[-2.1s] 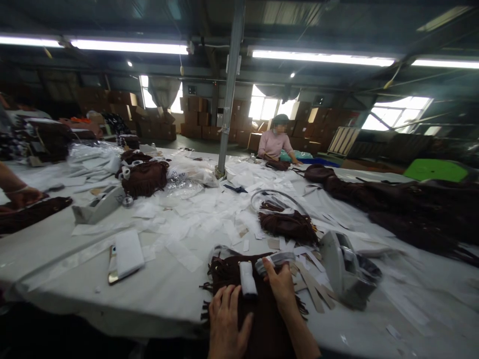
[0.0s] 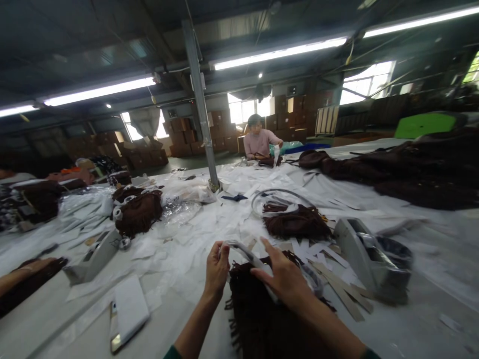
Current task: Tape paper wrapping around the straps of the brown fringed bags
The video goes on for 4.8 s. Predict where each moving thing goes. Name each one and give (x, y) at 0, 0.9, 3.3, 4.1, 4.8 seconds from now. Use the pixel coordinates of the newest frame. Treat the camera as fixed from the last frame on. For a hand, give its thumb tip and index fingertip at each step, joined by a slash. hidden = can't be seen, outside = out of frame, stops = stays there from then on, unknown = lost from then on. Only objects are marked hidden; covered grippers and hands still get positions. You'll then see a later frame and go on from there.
short wrapped bag strap: (238, 247) (230, 242) (237, 264) (235, 268) (232, 265)
left hand: (226, 244)/(229, 250) (235, 250)/(231, 256) (238, 265)/(238, 268) (235, 266)/(237, 278) (227, 258)/(236, 270)
right hand: (261, 265)/(264, 250) (242, 247)/(239, 237) (244, 250)/(243, 248) (316, 265)/(316, 265) (287, 257)/(285, 262)

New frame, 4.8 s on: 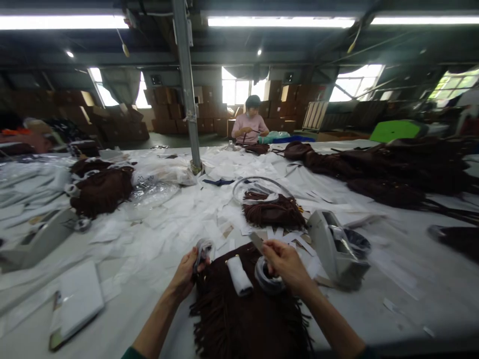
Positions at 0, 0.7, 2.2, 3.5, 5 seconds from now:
short wrapped bag strap: (204, 251) (207, 253) (224, 252) (222, 252) (209, 235)
beige paper strip: (257, 241) (215, 256) hidden (215, 248) (213, 240)
left hand: (199, 245)/(207, 257) (205, 251)/(210, 264) (223, 260)/(223, 262) (224, 258)/(220, 269) (211, 236)/(213, 243)
right hand: (263, 246)/(259, 250) (212, 253)/(217, 255) (222, 256)/(226, 255) (222, 254)/(224, 260) (214, 262)/(220, 244)

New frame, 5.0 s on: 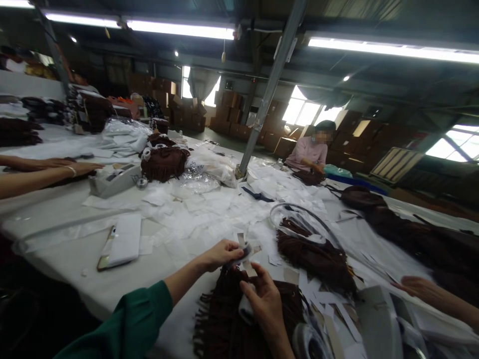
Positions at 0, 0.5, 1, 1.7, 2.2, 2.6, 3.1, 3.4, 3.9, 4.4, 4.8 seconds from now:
short wrapped bag strap: (244, 248) (244, 249) (244, 249) (238, 248) (236, 251) (235, 245) (234, 253) (235, 257) (228, 255) stops
beige paper strip: (246, 255) (242, 253) (244, 256) (237, 254) (236, 255) (233, 250) (233, 249) (236, 250) (231, 244) stops
left hand: (248, 251)/(244, 258) (243, 256)/(241, 262) (242, 247)/(241, 254) (238, 243)/(238, 255) (234, 245)/(237, 259) (231, 238)/(234, 251) (235, 252)/(235, 260) (234, 257)/(231, 263) (233, 248)/(227, 257) (232, 243)/(229, 251) (231, 242)/(231, 251)
right hand: (243, 280)/(251, 263) (247, 252)/(245, 251) (255, 253)/(252, 253) (246, 242)/(245, 234) (236, 252)/(233, 249) (247, 258)/(237, 246) (237, 252)/(239, 254) (237, 254)/(243, 253) (235, 259)/(232, 246) (233, 257)/(230, 249) (233, 259)/(229, 250)

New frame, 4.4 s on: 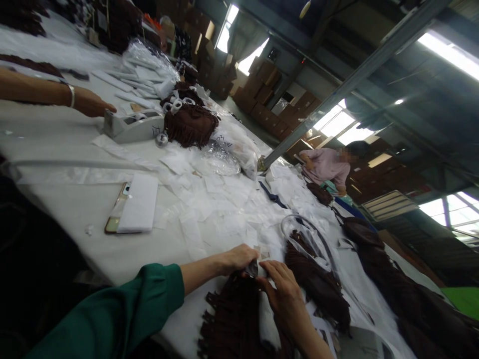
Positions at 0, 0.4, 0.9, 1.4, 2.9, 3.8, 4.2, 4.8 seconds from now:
short wrapped bag strap: (254, 268) (255, 266) (264, 269) (263, 267) (260, 274) (262, 275) (263, 274) (269, 269)
beige paper strip: (260, 259) (256, 256) (265, 259) (264, 263) (266, 278) (271, 273) (272, 272) (273, 267)
piece of clear tape: hidden hidden hidden hidden hidden hidden outside (304, 315)
left hand: (260, 255)/(256, 263) (258, 252)/(256, 263) (259, 270)/(263, 276) (263, 270)/(262, 275) (264, 276)/(260, 279) (265, 276)/(259, 282) (265, 275)/(258, 282) (271, 275)/(266, 277)
right hand: (262, 274)/(259, 263) (256, 272)/(254, 261) (263, 272)/(260, 263) (269, 264)/(261, 263) outside outside outside (306, 320)/(299, 322)

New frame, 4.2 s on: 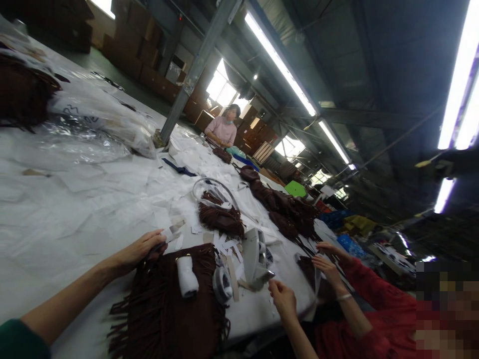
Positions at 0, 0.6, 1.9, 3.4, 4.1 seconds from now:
short wrapped bag strap: (166, 237) (168, 230) (168, 226) (174, 227) (153, 215)
beige paper strip: (174, 230) (172, 226) (169, 223) (174, 225) (153, 213)
piece of clear tape: (270, 278) (198, 245) (171, 228) hidden hidden
left hand: (167, 237)/(164, 246) (170, 233)/(169, 237) unknown
right hand: (268, 282)/(268, 288) (197, 247)/(198, 251) (168, 227)/(176, 233) (160, 225)/(179, 213) (193, 258)/(199, 252)

